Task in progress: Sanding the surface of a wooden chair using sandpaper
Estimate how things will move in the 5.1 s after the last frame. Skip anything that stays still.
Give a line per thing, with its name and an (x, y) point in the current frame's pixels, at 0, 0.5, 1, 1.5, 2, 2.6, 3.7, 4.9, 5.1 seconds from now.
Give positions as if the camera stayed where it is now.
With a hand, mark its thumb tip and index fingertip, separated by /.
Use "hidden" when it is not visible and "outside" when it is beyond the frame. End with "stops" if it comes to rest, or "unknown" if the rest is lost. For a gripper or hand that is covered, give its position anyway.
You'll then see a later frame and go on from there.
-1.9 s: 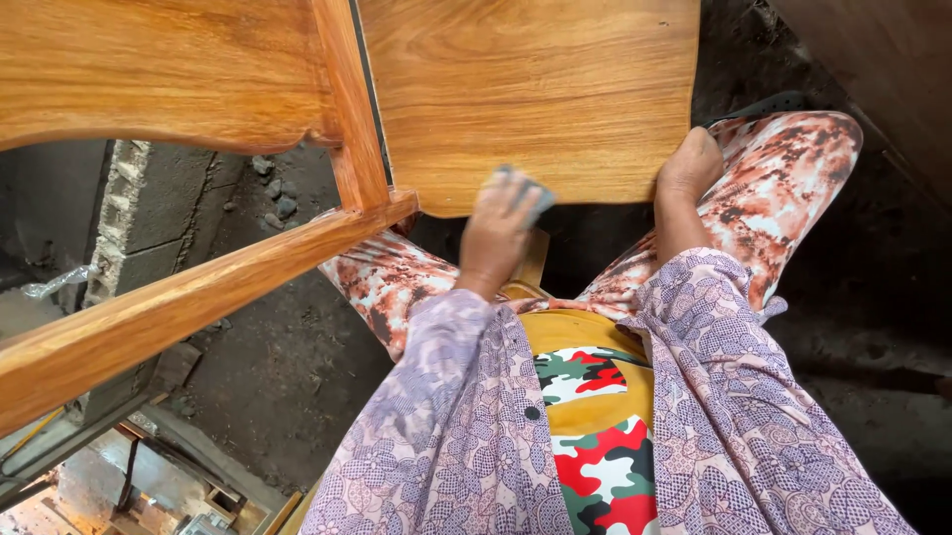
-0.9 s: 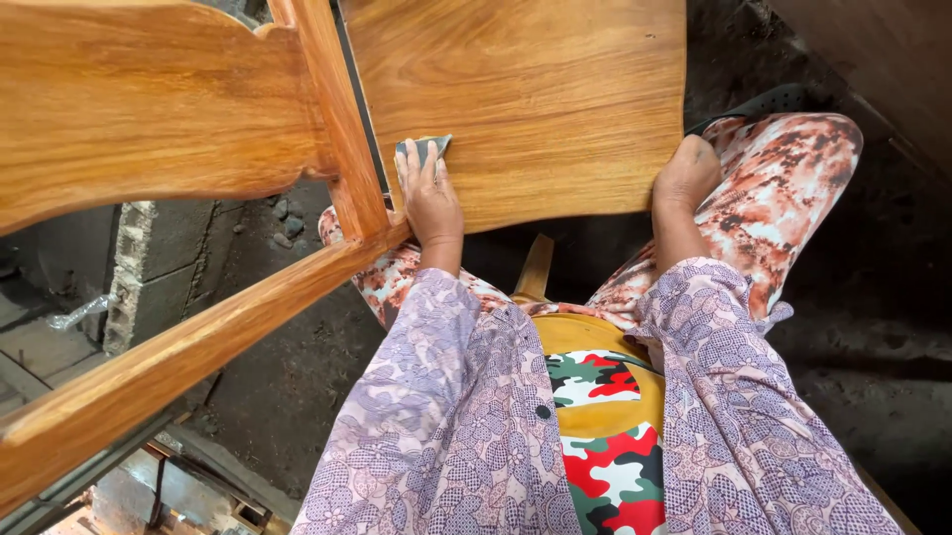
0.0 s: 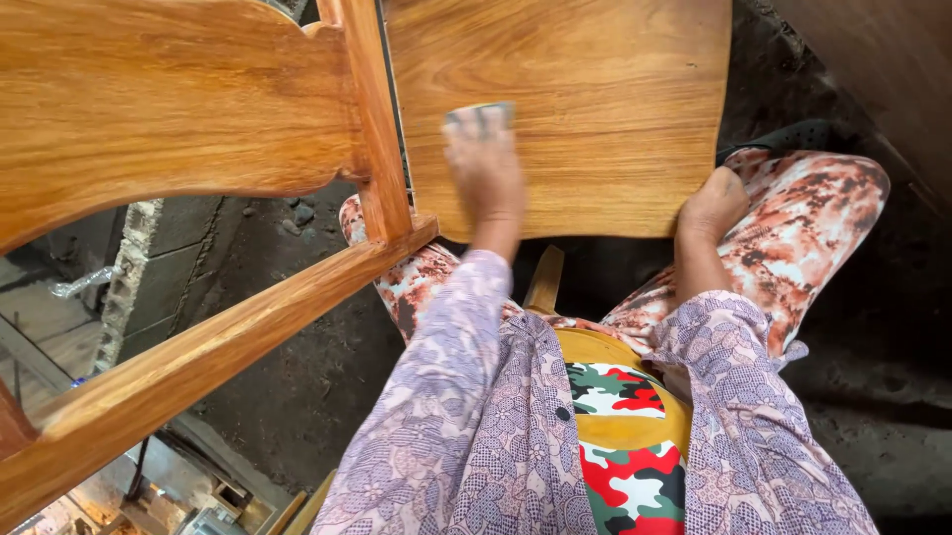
folded gray sandpaper: (480, 122) (461, 93) (677, 114) (433, 85) (552, 60) (643, 43) outside outside outside
left hand: (504, 129)/(497, 107) (481, 103)/(476, 82) (686, 153)/(705, 109) (459, 91)/(445, 70) (564, 77)/(569, 57) (662, 73)/(672, 24) (490, 5)/outside outside outside
right hand: (724, 168)/(710, 174) (726, 171)/(713, 179) (723, 171)/(709, 184) (716, 179)/(710, 195) (721, 186)/(717, 199) (731, 181)/(714, 194) (728, 194)/(720, 195) stops

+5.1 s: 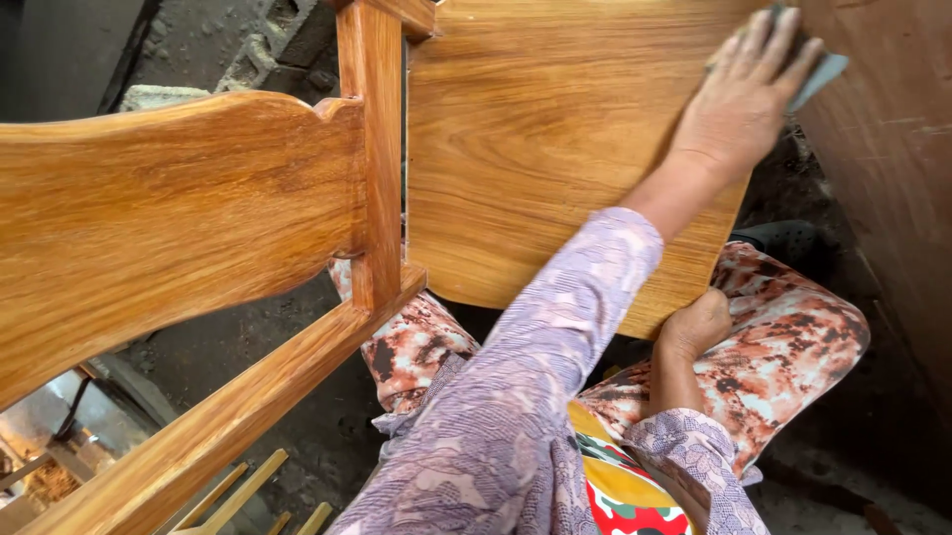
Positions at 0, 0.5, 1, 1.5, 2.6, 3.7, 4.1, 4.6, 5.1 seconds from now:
folded gray sandpaper: (788, 67) (482, 80) (681, 183) (419, 194) (622, 291) (642, 310) (493, 304) (631, 300) (545, 301)
left hand: (780, 94)/(819, 41) (496, 104)/(488, 66) (679, 218)/(704, 179) (439, 203)/(418, 177) (612, 318)/(640, 294) (636, 335)/(672, 325) (484, 332)/(519, 314) (616, 322)/(661, 315) (533, 325)/(571, 314)
right hand: (707, 300)/(699, 298) (718, 295)/(702, 290) (713, 288)/(705, 297) (702, 284)/(695, 293) (710, 270)/(701, 277) (720, 306)/(711, 292) (695, 281)/(687, 273) (725, 287)/(696, 277) (772, 310)/(746, 286)

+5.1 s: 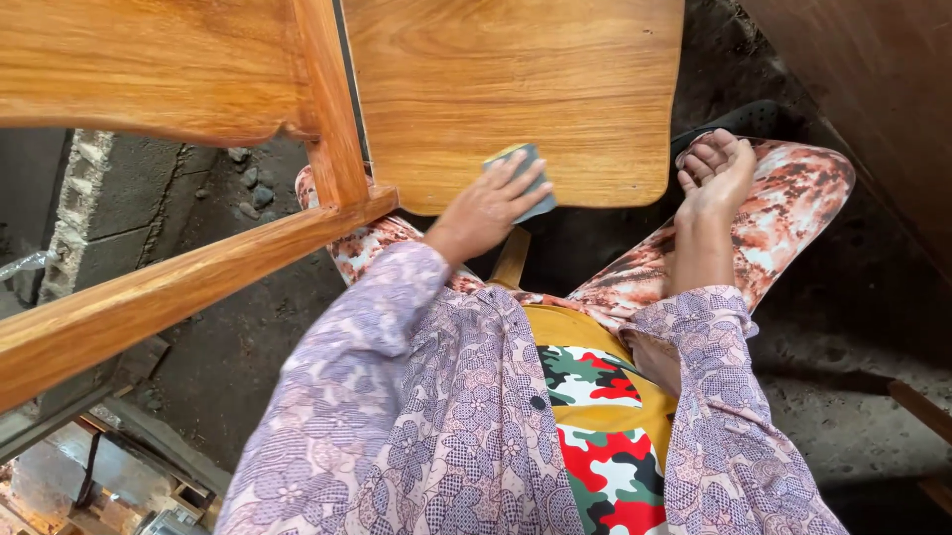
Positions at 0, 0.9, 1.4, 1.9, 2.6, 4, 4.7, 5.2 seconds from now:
folded gray sandpaper: (521, 183) (427, 176) (463, 212) (528, 160) (413, 139) (524, 167) (458, 141) (555, 163)
left hand: (514, 211)/(548, 189) (437, 195)/(440, 171) (437, 218)/(454, 211) (227, 360)/(166, 337) (169, 280)/(87, 288) (62, 468)/(99, 329) (58, 455)/(106, 305) (75, 321)/(55, 294)
right hand: (741, 137)/(713, 128) (606, 135)/(607, 123) (472, 194)/(468, 186) (532, 169)/(510, 157) (418, 171)/(389, 149) (529, 209)/(504, 181) (461, 181)/(432, 152) (561, 204)/(537, 180)

